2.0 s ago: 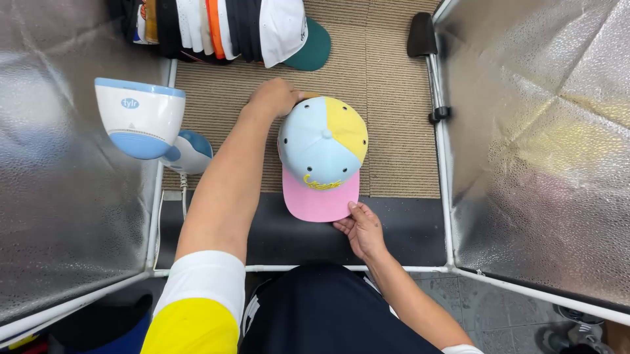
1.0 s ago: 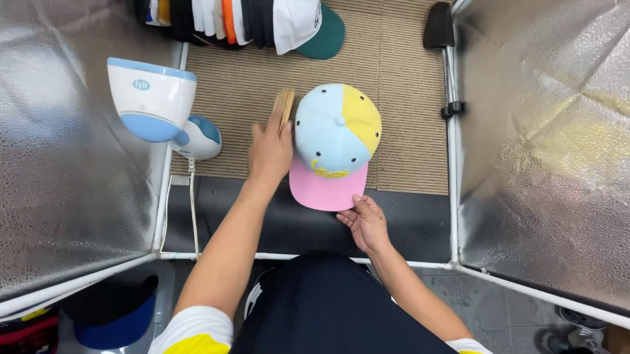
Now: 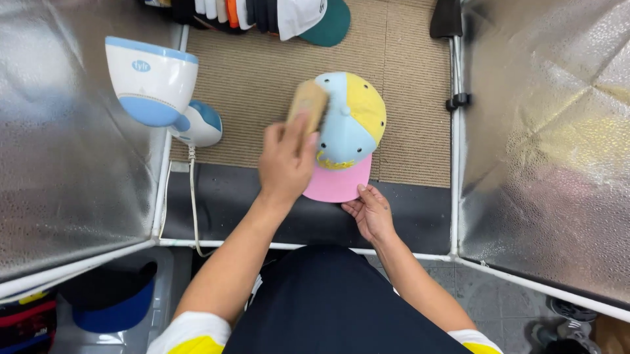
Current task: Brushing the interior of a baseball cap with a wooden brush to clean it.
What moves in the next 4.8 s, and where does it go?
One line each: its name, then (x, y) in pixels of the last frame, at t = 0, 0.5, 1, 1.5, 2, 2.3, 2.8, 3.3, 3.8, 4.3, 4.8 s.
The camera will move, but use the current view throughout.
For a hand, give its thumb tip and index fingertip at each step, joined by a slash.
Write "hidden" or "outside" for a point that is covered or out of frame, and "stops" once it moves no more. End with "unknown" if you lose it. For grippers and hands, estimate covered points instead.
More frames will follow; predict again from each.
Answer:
light blue and yellow baseball cap with pink brim: (344, 137) (338, 137) (340, 136) (339, 136) (342, 138) (338, 137) (339, 137) (341, 114) (331, 141) (331, 143) (333, 129)
wooden brush with dark bristles: (307, 110) (276, 130) (284, 120) (277, 130) (303, 94) (271, 117) (292, 97) (344, 131) (318, 113) (320, 92) (336, 92)
left hand: (315, 137)/(304, 117) (282, 141)/(270, 130) (295, 141)/(279, 123) (282, 143)/(272, 132) (307, 119)/(295, 100) (278, 130)/(264, 119) (290, 98)/(285, 100) (333, 151)/(333, 131) (311, 174)/(306, 171) (310, 177)/(308, 176) (354, 170)/(357, 146)
right hand: (361, 186)/(358, 187) (362, 186)/(358, 186) (363, 186)/(359, 187) (362, 186)/(359, 185) (364, 186)/(360, 185) (363, 186)/(359, 186) (364, 185)/(361, 185) (344, 165)/(353, 133) (327, 128)/(323, 105) (326, 110)/(325, 89) (345, 109)/(343, 87)

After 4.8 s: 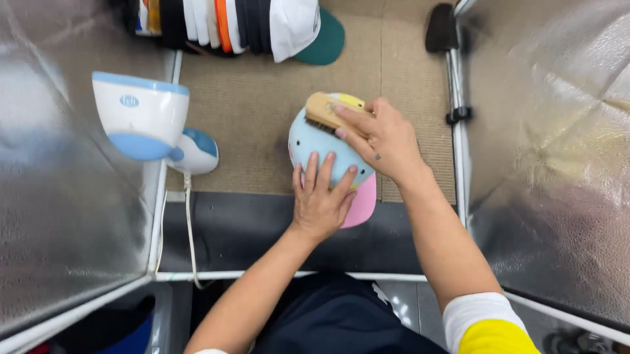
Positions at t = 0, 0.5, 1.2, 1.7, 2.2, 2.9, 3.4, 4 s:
wooden brush with dark bristles: (332, 114) (313, 115) (408, 135) (400, 155) (346, 141) (358, 85) (371, 104) (395, 122)
left hand: (355, 193)/(356, 169) (351, 188)/(355, 168) (346, 186)/(350, 168) (326, 189)/(299, 164) (308, 200)/(303, 197) stops
right hand: (342, 131)/(339, 108) (323, 129)/(334, 112) (409, 150)/(417, 133) (404, 171)/(412, 151) (351, 168)/(355, 149) (361, 104)/(362, 83) (365, 103)/(362, 103) (404, 125)/(406, 118)

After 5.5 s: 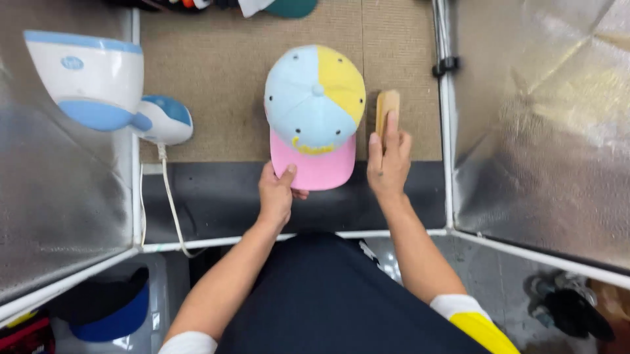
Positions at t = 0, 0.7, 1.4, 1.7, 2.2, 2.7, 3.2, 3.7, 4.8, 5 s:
wooden brush with dark bristles: (388, 116) (382, 149) (377, 119) (346, 95) (366, 113) (285, 107) (241, 118) (289, 77) (302, 119) (249, 143)
left hand: (290, 165)/(285, 163) (290, 165)/(286, 162) (289, 164)/(286, 162) (290, 166)/(286, 164) (307, 172)/(288, 144) (312, 140)/(287, 83) (261, 125)/(243, 121) (306, 111)/(301, 96) (323, 150)/(320, 123) (271, 161)/(249, 139)
right hand: (377, 139)/(393, 116) (380, 167)/(389, 150) (369, 131)/(380, 116) (349, 120)/(359, 97) (346, 144)/(391, 114) (349, 129)/(338, 118) (347, 94)/(340, 82) (310, 132)/(310, 122) (330, 56)/(328, 46) (316, 63)/(311, 50)

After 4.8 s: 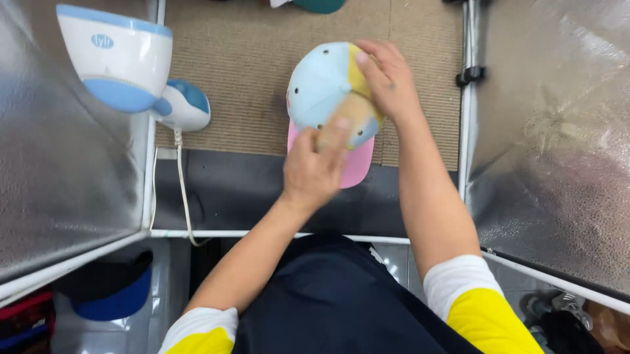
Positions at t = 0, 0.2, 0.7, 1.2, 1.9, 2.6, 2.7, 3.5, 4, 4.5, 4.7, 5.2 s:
light blue and yellow baseball cap with pink brim: (331, 110) (333, 116) (335, 116) (335, 116) (340, 113) (340, 110) (344, 109) (346, 98) (424, 70) (346, 115) (318, 120) (323, 131)
wooden brush with dark bristles: (348, 121) (277, 139) (265, 157) (422, 170) (424, 161) (424, 161) (424, 161) (424, 161) (424, 161) (415, 168) (412, 169) (408, 172)
left hand: (342, 151)/(344, 124) (288, 158)/(267, 133) (274, 173)/(242, 144) (321, 180)/(319, 173) (316, 99)/(278, 93) (313, 69)/(288, 65) (316, 67)/(293, 62) (295, 71)/(275, 68) (395, 38)/(383, 46) (320, 124)/(325, 130) (249, 139)/(294, 134) (276, 148)/(273, 140)
right hand: (360, 56)/(358, 46) (345, 63)/(340, 48) (356, 110)/(358, 104) (399, 180)/(432, 159) (369, 106)/(391, 100) (376, 84)/(381, 87) (383, 82)/(384, 83) (394, 68)/(393, 72) (467, 50)/(473, 51) (404, 86)/(398, 55) (370, 92)/(370, 72) (397, 159)/(423, 145)

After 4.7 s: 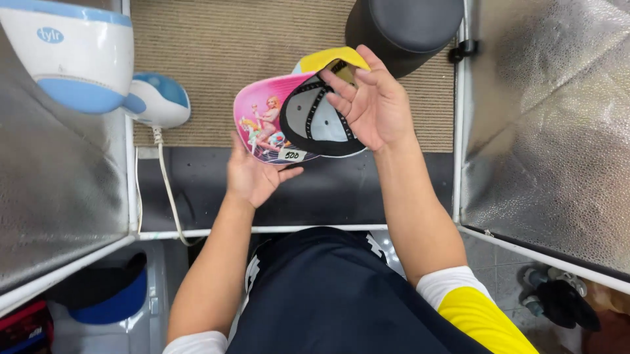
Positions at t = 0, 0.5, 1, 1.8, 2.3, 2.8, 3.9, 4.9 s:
light blue and yellow baseball cap with pink brim: (303, 106) (311, 117) (309, 115) (319, 106) (309, 125) (311, 120) (308, 122) (316, 122)
wooden brush with dark bristles: (406, 155) (403, 156) (388, 141) (281, 123) (311, 79) (320, 78) (300, 63) (269, 94)
left hand: (232, 130)/(282, 122) (263, 137)/(260, 128) (270, 139)/(266, 130) (283, 148)/(277, 144) (284, 153)/(278, 142) (285, 151)/(280, 141) (284, 153)/(279, 143) (285, 158)/(281, 148)
right hand: (358, 73)/(358, 50) (391, 143)/(419, 127) (381, 176)/(408, 161) (294, 144)/(287, 115) (318, 105)/(324, 76) (321, 99)/(338, 61) (312, 90)/(317, 53) (285, 121)/(274, 93)

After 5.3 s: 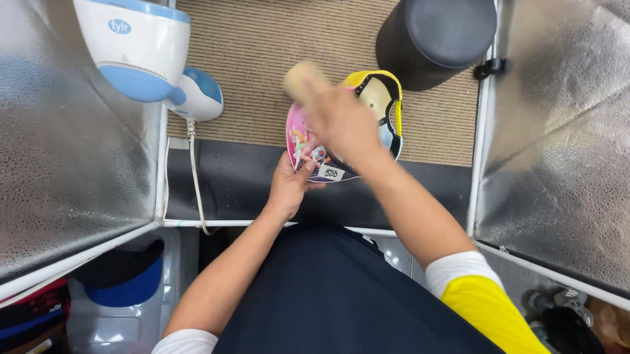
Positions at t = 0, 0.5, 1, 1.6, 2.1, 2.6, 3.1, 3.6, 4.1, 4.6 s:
light blue and yellow baseball cap with pink brim: (346, 128) (337, 126) (349, 118) (336, 124) (348, 118) (334, 128) (344, 119) (334, 131) (339, 130) (346, 118)
wooden brush with dark bristles: (309, 88) (365, 68) (306, 157) (354, 74) (308, 149) (354, 75) (303, 145) (329, 86) (327, 90) (311, 128)
left hand: (310, 161)/(305, 153) (308, 157)/(302, 148) (309, 156)/(305, 149) (305, 150)/(302, 141) (308, 153)/(303, 144) (306, 151)/(302, 143) (306, 158)/(303, 150) (307, 154)/(304, 144) (306, 152)/(303, 145) (305, 155)/(302, 149)
right hand: (311, 116)/(304, 84) (355, 91)/(371, 59) (311, 179)/(310, 142) (340, 96)/(366, 73) (309, 168)/(315, 136) (341, 96)/(368, 72) (305, 167)/(313, 130) (317, 107)/(341, 82) (316, 115)/(344, 85) (312, 148)/(322, 118)

